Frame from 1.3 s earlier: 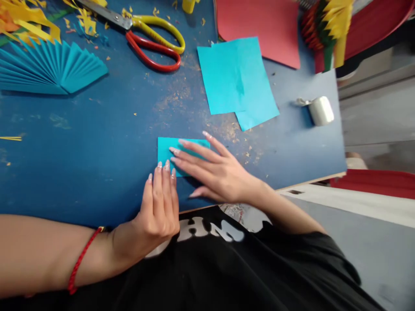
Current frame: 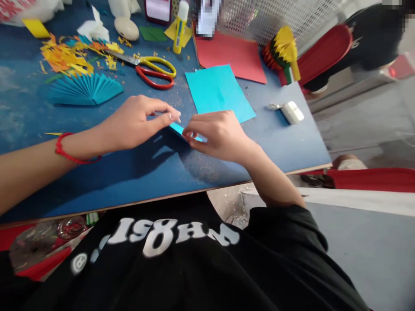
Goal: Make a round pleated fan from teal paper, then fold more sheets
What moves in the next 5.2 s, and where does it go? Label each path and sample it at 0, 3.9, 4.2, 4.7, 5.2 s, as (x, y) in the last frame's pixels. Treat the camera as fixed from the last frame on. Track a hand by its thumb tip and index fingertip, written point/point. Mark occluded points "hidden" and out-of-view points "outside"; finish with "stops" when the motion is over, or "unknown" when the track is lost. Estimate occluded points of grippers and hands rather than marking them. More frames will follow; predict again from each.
small folded teal paper: (182, 131) (162, 134) (162, 134) (162, 139) (162, 139)
right hand: (185, 135)/(186, 139) (168, 132)/(159, 94) (173, 113)/(171, 104) (169, 121)/(174, 131) (173, 124)/(167, 114)

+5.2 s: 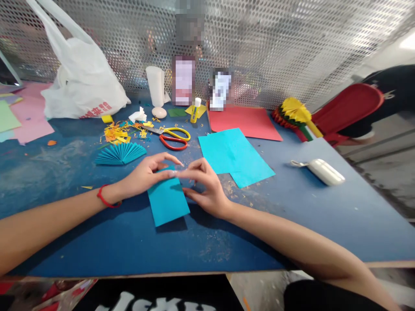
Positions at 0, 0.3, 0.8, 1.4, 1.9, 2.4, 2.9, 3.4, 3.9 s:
small folded teal paper: (168, 200) (167, 186) (166, 211) (157, 188) (165, 168) (175, 188) (177, 188) (176, 168) (179, 174)
left hand: (180, 173)/(177, 167) (173, 158)/(177, 166) (182, 186)/(172, 193) (169, 162)/(156, 169) (169, 173)/(150, 182) (183, 206)/(171, 206) (184, 210)/(174, 209) (161, 163)/(151, 167) (173, 175)/(177, 157)
right hand: (179, 188)/(175, 178) (180, 179)/(186, 189) (175, 190)/(180, 196) (174, 184)/(176, 190) (179, 176)/(189, 173) (169, 220)/(181, 197) (169, 223)/(181, 199) (194, 159)/(206, 171) (194, 159)/(205, 171)

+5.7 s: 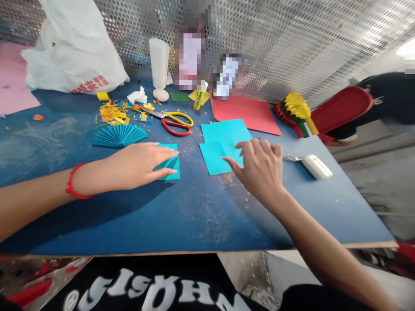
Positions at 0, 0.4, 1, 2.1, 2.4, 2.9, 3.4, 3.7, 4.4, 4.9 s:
small folded teal paper: (169, 163) (164, 158) (173, 199) (171, 195) (172, 196) (173, 198) (173, 198) (170, 198) (175, 187) (179, 193)
left hand: (174, 172)/(177, 157) (166, 155)/(166, 154) (158, 214)/(168, 204) (177, 258)/(195, 221) (174, 262)/(196, 220) (171, 274)/(197, 224) (169, 257)/(192, 225) (162, 264)/(173, 224) (181, 175)/(165, 184) (190, 174)/(172, 185)
right hand: (219, 158)/(230, 154) (172, 169)/(172, 172) (178, 199)/(181, 200) (177, 186)/(187, 187) (175, 187)/(177, 164) (174, 188)/(173, 159) (174, 187)/(174, 158) (178, 200)/(174, 191) (189, 186)/(189, 191) (185, 183)/(194, 192)

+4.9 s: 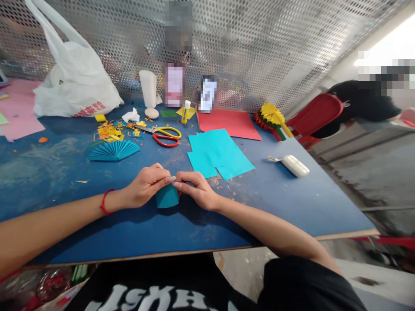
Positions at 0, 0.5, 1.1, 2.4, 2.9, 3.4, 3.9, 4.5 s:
small folded teal paper: (167, 195) (161, 179) (165, 186) (163, 191) (172, 179) (173, 191) (172, 190) (168, 198)
left hand: (175, 178)/(162, 190) (164, 157)/(151, 174) (178, 177)/(182, 167) (170, 172)/(164, 182) (172, 180)/(162, 194) (179, 197)/(165, 206) (179, 197)/(164, 207) (181, 201)/(154, 207)
right hand: (171, 186)/(181, 195) (174, 200)/(180, 206) (179, 195)/(173, 193) (172, 182)/(174, 188) (177, 174)/(190, 171) (162, 211)/(178, 199) (167, 210)/(178, 200) (164, 218)/(173, 204)

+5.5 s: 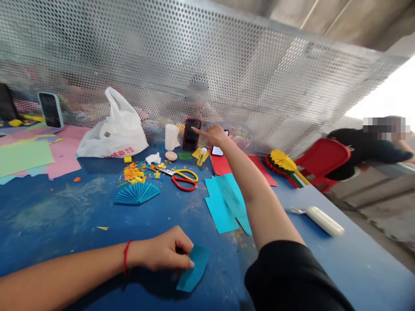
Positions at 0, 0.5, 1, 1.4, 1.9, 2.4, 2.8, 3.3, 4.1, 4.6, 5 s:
small folded teal paper: (194, 268) (185, 212) (177, 199) (178, 201) (181, 203) (180, 200) (179, 198) (175, 205) (184, 211) (179, 210) (179, 211)
left hand: (200, 272)/(175, 270) (188, 214)/(175, 232) (183, 202)/(176, 219) (185, 201)/(177, 216) (186, 202)/(175, 209) (184, 207)/(177, 208) (188, 209)/(177, 210) (170, 209)/(170, 187) (192, 232)/(183, 199) (190, 233)/(173, 197) (190, 233)/(173, 196)
right hand: (208, 137)/(196, 129) (205, 150)/(201, 148) (176, 225)/(185, 215) (180, 223)/(183, 217) (182, 222)/(182, 214) (183, 215)/(182, 191) (185, 206)/(180, 185) (188, 210)/(180, 188) (185, 201)/(185, 196) (187, 200)/(182, 195) (188, 204)/(180, 198)

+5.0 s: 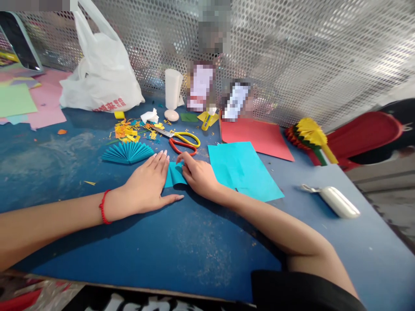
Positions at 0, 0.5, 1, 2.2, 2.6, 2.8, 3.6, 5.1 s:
small folded teal paper: (174, 175) (175, 173) (175, 175) (172, 176) (168, 181) (164, 178) hidden (180, 159)
teal paper quarter piece: hidden hidden hidden hidden (184, 159) (192, 146) stops
left hand: (183, 196)/(169, 159) (182, 196)/(173, 165) (181, 197)/(172, 166) (180, 197)/(172, 165) (179, 197)/(172, 166) (171, 189)/(179, 157) unknown
right hand: (185, 168)/(177, 162) (183, 168)/(181, 161) (188, 171)/(182, 170) (190, 172)/(184, 171) (192, 156)/(190, 155) (198, 140)/(206, 130) (191, 149)/(193, 138) (178, 170)/(178, 159)

